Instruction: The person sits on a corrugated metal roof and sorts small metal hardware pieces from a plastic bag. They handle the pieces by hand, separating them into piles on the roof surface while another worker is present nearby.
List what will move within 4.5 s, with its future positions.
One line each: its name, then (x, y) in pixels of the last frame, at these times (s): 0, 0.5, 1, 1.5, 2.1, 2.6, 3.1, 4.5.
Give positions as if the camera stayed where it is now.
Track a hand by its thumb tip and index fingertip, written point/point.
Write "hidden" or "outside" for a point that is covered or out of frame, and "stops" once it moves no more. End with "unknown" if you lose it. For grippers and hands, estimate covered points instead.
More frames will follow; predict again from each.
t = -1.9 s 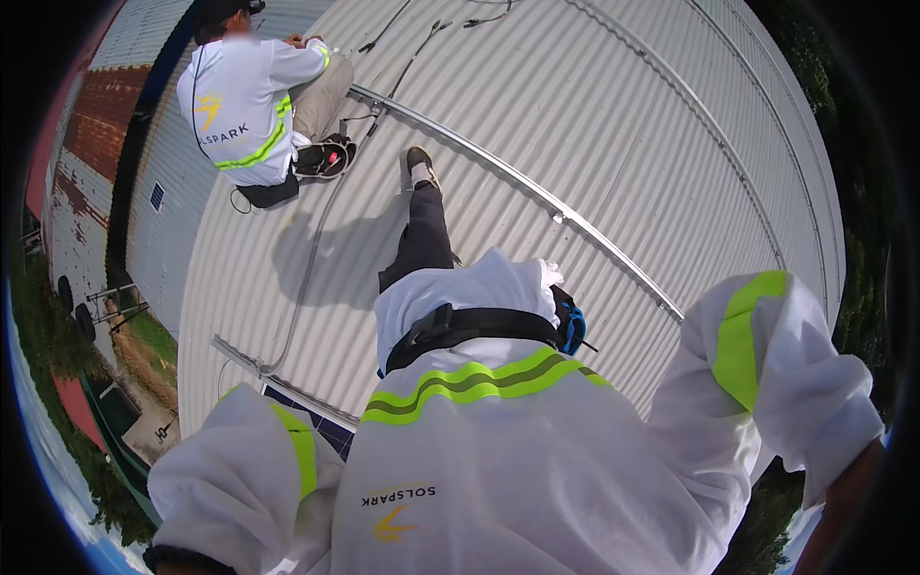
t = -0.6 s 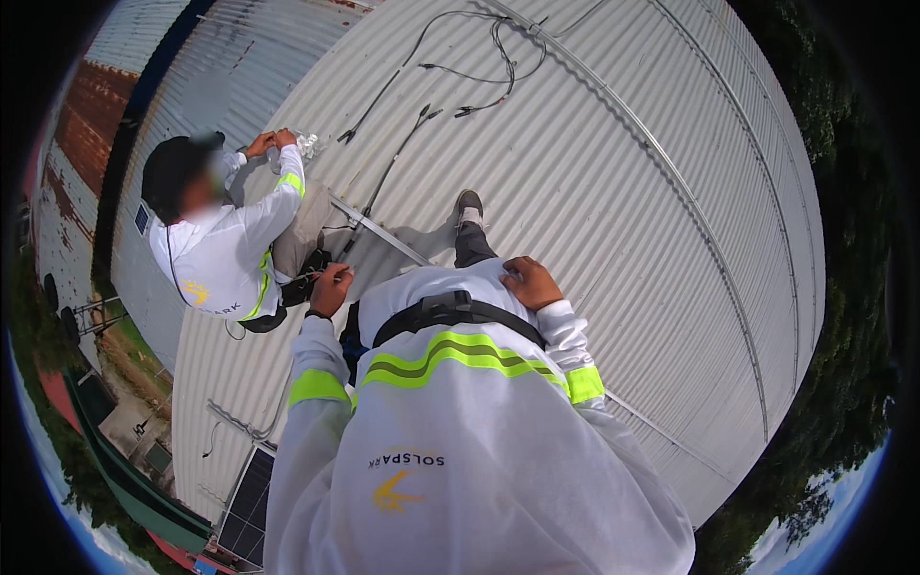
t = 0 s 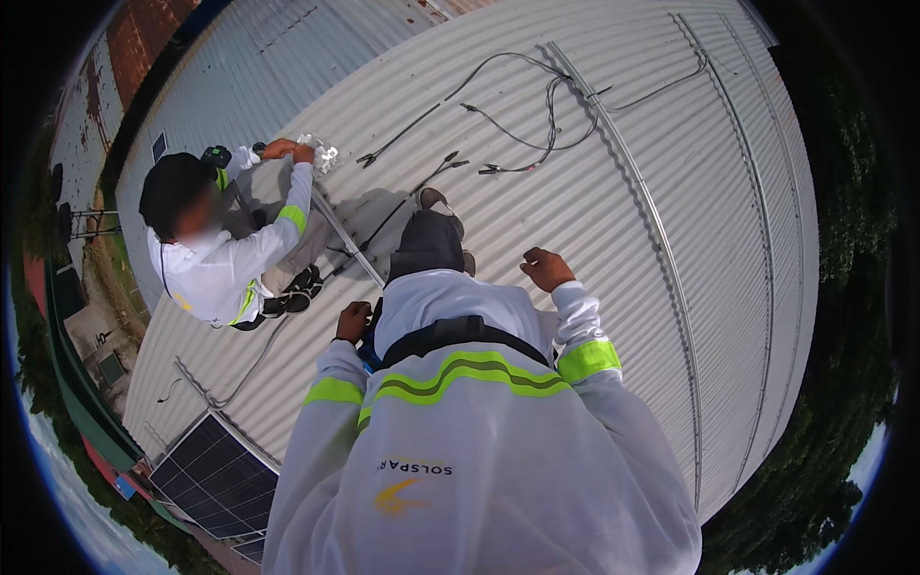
left hand: (368, 305)/(369, 303) (370, 206)/(371, 206) (411, 285)/(416, 290) (396, 162)/(397, 166) (410, 159)/(418, 163) (376, 108)/(380, 112) (465, 104)/(470, 107) (365, 135)/(362, 143)
right hand: (521, 266)/(526, 257) (510, 141)/(514, 135) (447, 94)/(447, 91) (447, 40)/(447, 40) (408, 24)/(409, 26) (353, 11)/(352, 12) (372, 27)/(370, 29) (364, 115)/(363, 121)

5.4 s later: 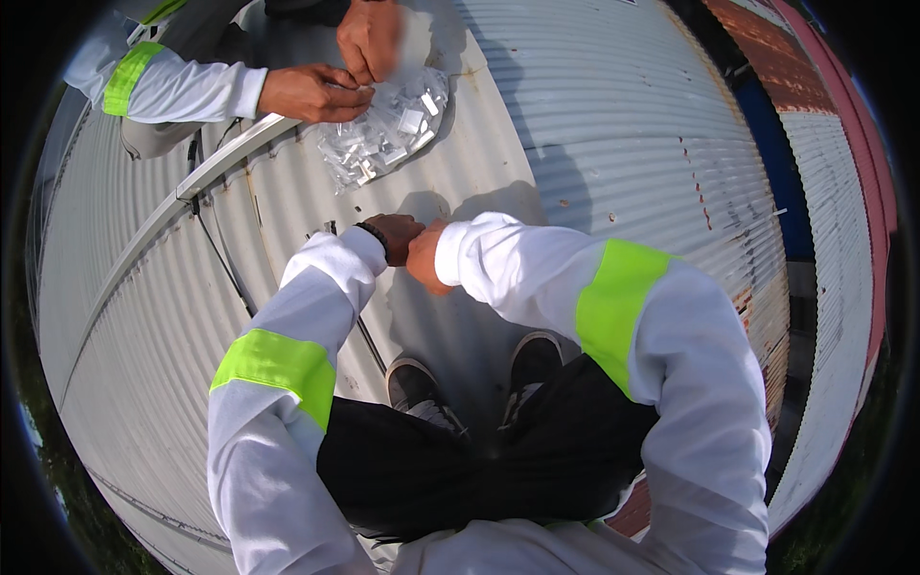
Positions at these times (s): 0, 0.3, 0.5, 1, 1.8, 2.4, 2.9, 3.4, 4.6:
left hand: (416, 259)/(414, 242) (426, 267)/(424, 248) (424, 266)/(424, 247) (415, 259)/(415, 240) (409, 264)/(410, 246) (405, 291)/(407, 274) (408, 292)/(411, 276) (408, 291)/(407, 275) (429, 276)/(429, 257)
right hand: (439, 282)/(443, 274) (441, 287)/(446, 278) (441, 287)/(445, 277) (438, 292)/(442, 284) (406, 333)/(406, 323) (408, 343)/(406, 334) (401, 339)/(400, 330) (403, 352)/(402, 341) (467, 259)/(466, 242)

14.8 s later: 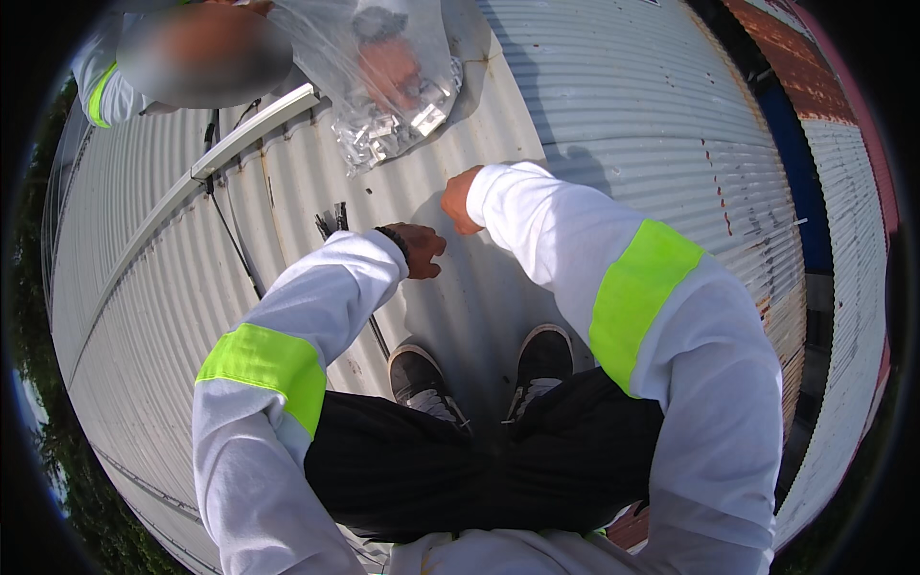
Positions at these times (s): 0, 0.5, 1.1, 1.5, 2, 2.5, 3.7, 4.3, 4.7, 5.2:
clear plastic bag of metal clamps: (385, 91) (385, 91) (385, 91) (379, 59) (375, 63) (377, 87) (413, 99) (417, 106) (422, 109) (432, 102)
left hand: (434, 273)/(433, 252) (434, 207)/(430, 194) (371, 45)/(379, 22) (391, 112)/(385, 96) (372, 72)/(359, 87) (307, 93)/(311, 78) (368, 55)/(360, 26) (379, 71)/(392, 88) (399, 120)/(409, 118) (401, 127)/(415, 126)
right hand: (466, 226)/(474, 219) (450, 200)/(454, 189) outside (417, 71)/(430, 67) (409, 114)/(401, 116) (435, 37)/(436, 33) (495, 136)/(498, 129) (490, 154)/(491, 147) (488, 162)/(490, 156) (491, 168)/(491, 167)

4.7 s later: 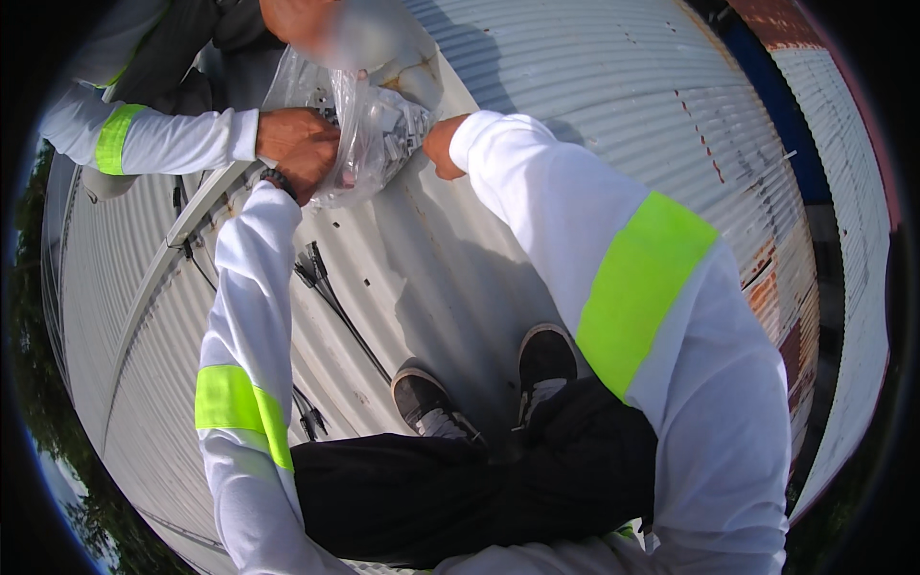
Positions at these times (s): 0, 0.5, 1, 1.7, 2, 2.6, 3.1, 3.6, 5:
clear plastic bag of metal clamps: (362, 135) (371, 126) (363, 135) (333, 147) (309, 135) (352, 139) (352, 144) (344, 146) (343, 156)
left hand: (344, 151)/(356, 145) (349, 157)/(363, 151) (310, 147)/(324, 128) (343, 198)/(350, 179) (378, 204)/(374, 182) (338, 170)/(326, 155) (340, 156)/(321, 145) (340, 186)/(339, 165) (376, 230)/(389, 205)
right hand: (445, 170)/(448, 162) (451, 175)/(452, 173) (441, 185)/(442, 181) (423, 178)/(410, 166) (362, 180)/(331, 167) (386, 139)/(370, 132) (387, 153)/(380, 157) (397, 175)/(372, 184) (338, 137)/(343, 132)

